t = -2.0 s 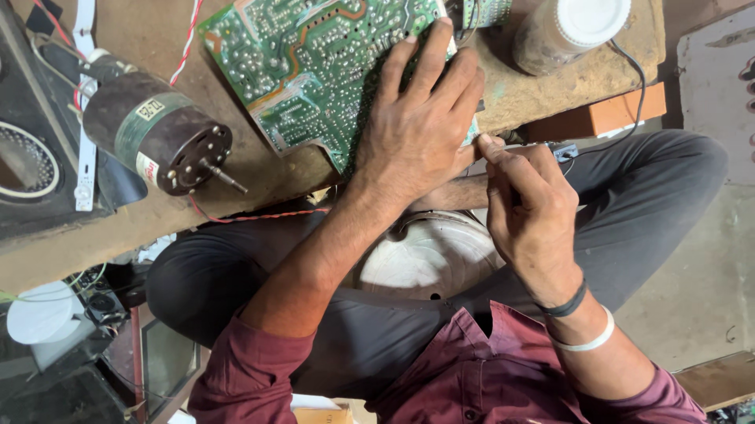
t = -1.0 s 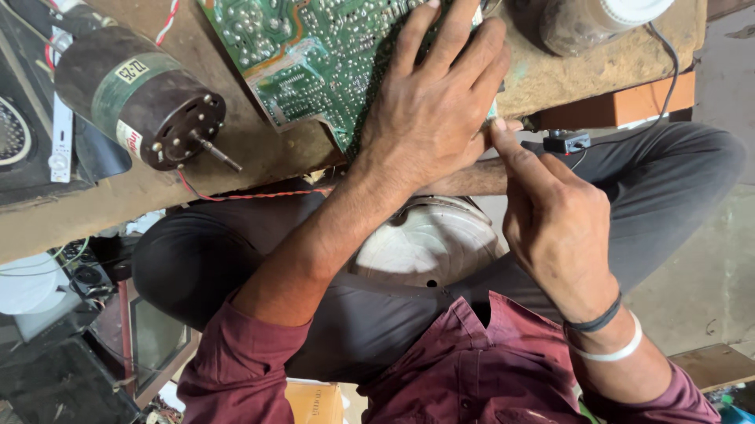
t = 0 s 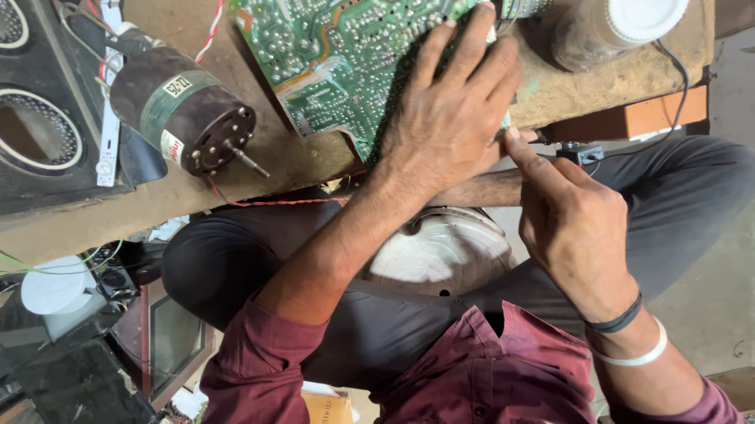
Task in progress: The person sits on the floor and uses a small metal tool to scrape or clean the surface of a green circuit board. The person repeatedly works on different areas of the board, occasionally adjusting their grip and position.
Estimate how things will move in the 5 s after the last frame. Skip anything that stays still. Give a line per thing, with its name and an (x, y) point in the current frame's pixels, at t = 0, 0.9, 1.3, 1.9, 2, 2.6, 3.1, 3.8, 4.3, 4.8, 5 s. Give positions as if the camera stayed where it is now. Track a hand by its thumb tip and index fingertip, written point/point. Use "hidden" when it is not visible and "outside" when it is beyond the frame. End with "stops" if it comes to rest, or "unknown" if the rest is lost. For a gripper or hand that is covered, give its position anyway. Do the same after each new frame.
large green circuit board: (372, 57) (372, 54) (372, 51) (428, 23) (424, 23) (413, 26) (409, 21) (391, 36) outside outside outside
thin metal tweezers: hidden hidden hidden hidden hidden hidden hidden (602, 161) (531, 124) (542, 126) (514, 128)
left hand: (504, 125)/(508, 65) (505, 129)/(509, 63) (511, 131)/(513, 64) (533, 130)/(558, 60) (532, 131)/(550, 61) (470, 126)/(472, 66) (469, 130)/(465, 71) (453, 119)/(453, 72) (470, 86)/(461, 41) (452, 82)/(443, 41) (450, 81)/(442, 40)
right hand: (535, 182)/(508, 135) (533, 184)/(512, 136) (533, 186)/(516, 137) (527, 195)/(537, 144) (524, 195)/(533, 143) (649, 192)/(651, 149) outside (578, 177)/(556, 163) (521, 137)/(500, 123) (533, 139)/(506, 130) (508, 142)/(485, 140)

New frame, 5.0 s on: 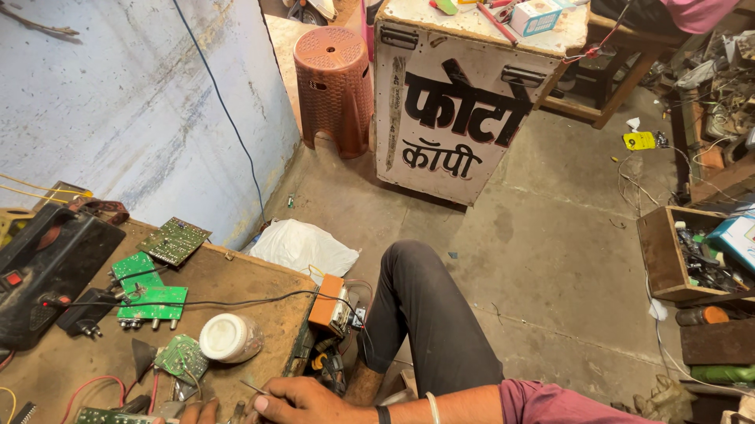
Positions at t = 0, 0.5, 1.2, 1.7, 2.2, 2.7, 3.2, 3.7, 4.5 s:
large green circuit board: (124, 418) outside outside outside outside outside outside outside outside
thin metal tweezers: (262, 391) (247, 394) (254, 401) (245, 412) (281, 388) (283, 396) outside outside outside
left hand: (225, 400)/(195, 395) (220, 404)/(189, 400) (218, 407)/(187, 405) (219, 418)/(197, 412) (226, 406)/(196, 394) (226, 411)/(195, 396) (220, 414)/(194, 395) outside/(191, 403) (249, 422)/(196, 401)
right hand: (261, 406)/(261, 412) (249, 404)/outside (260, 405)/outside (250, 420)/(248, 420) (258, 398)/(260, 402) (263, 404)/(255, 407) outside outside outside

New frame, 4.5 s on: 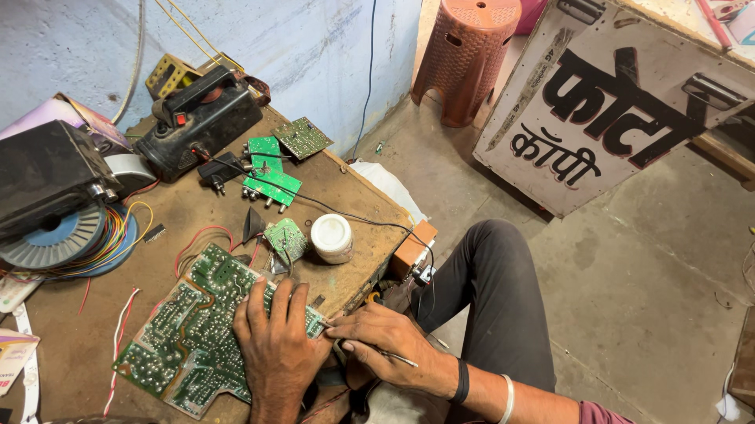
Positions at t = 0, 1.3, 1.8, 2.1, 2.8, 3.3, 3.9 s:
large green circuit board: (218, 332) (222, 330) (229, 326) (229, 318) (228, 332) (226, 336) (229, 338)
thin metal tweezers: (380, 351) (395, 328) (400, 318) (392, 321) (387, 326) (369, 356) (378, 309)
left hand: (338, 318)/(299, 286) (341, 315)/(303, 286) (342, 311)/(307, 283) (338, 300)/(305, 274) (338, 310)/(301, 287) stops
right hand: (348, 347)/(333, 331) (363, 322)/(348, 318) (370, 308)/(354, 313) (366, 317)/(351, 305) (354, 324)/(340, 316) (339, 338)/(326, 330) (348, 313)/(339, 310)

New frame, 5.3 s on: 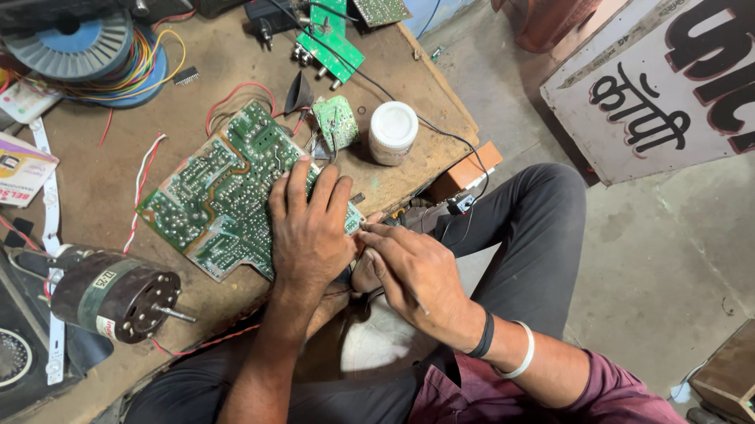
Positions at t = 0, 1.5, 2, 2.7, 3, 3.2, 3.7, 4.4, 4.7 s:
thin metal tweezers: (399, 279) (419, 256) (425, 236) (407, 272) (408, 262) (403, 262) stops
left hand: (362, 215)/(344, 179) (357, 218)/(342, 176) (373, 218)/(344, 179) (348, 221)/(343, 179) (354, 224)/(337, 179) stops
right hand: (377, 260)/(363, 236) (395, 244)/(378, 227) (399, 229)/(380, 219) (380, 253)/(362, 228) (380, 242)/(361, 229) stops

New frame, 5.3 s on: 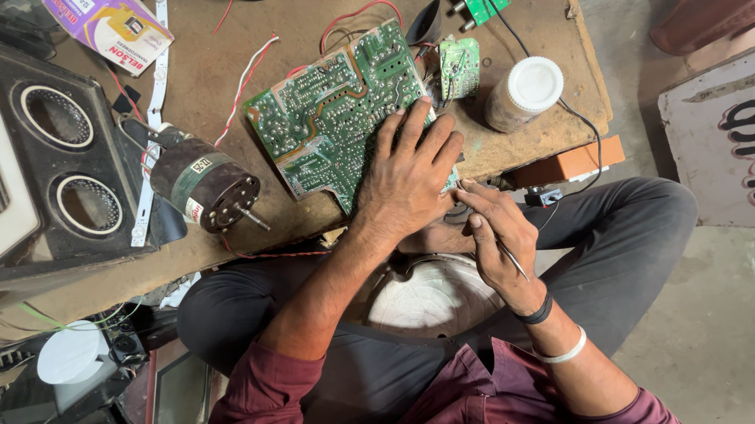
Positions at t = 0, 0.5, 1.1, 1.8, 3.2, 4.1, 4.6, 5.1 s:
large green circuit board: (350, 118) (349, 118) (349, 117) (339, 114) (340, 111) (340, 122) stops
thin metal tweezers: (497, 239) (496, 238) (497, 250) (517, 194) (499, 192) (481, 181) (483, 188) (495, 164)
left hand: (452, 187)/(455, 134) (455, 185)/(453, 134) (454, 188)/(453, 135) (460, 170)/(444, 100) (445, 181)/(434, 158) (429, 128)/(409, 77) (429, 125)/(408, 79) (424, 121)/(408, 78)
right hand: (474, 211)/(463, 191) (472, 210)/(462, 190) (474, 219)/(465, 199) (503, 187)/(492, 172) (480, 190)/(474, 180) (454, 173)/(445, 164) (452, 191)/(435, 181) (452, 172)/(449, 178)

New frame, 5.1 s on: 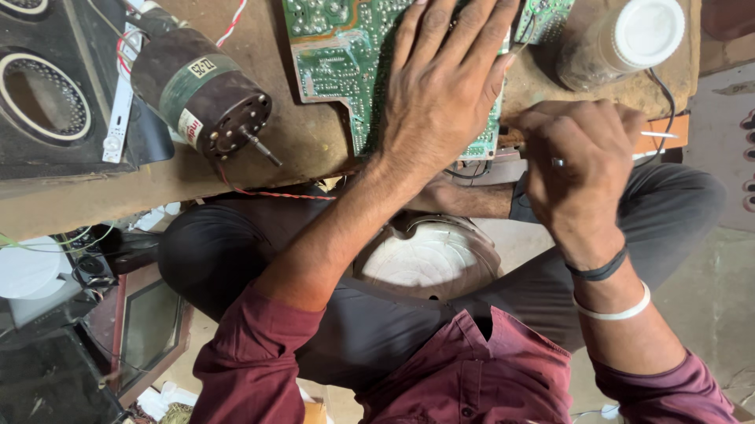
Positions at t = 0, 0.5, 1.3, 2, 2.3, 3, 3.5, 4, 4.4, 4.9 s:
large green circuit board: (395, 41) (397, 46) (395, 52) (395, 55) (406, 65) (410, 69) (428, 56) (431, 43) (423, 47) (420, 45)
thin metal tweezers: (590, 128) (589, 115) (590, 120) (548, 142) (540, 144) (545, 148) (590, 129) (622, 152) (625, 158) hidden
left hand: (511, 55)/outside (494, 59)/outside (487, 57)/outside (491, 49)/outside (400, 34)/(345, 4) (348, 93)/(309, 58) (424, 158)/(381, 110) (458, 116)/(438, 75) (439, 123)/(426, 91) (443, 136)/(440, 110)
right hand: (527, 129)/(524, 136) (526, 110)/(508, 116) (539, 128)/(541, 129) (517, 143)/(524, 149) (511, 154)/(522, 162) (512, 150)/(523, 156) (561, 131)/(569, 132) (572, 130)/(588, 123) (571, 136)/(584, 130) (534, 181)/(543, 170)

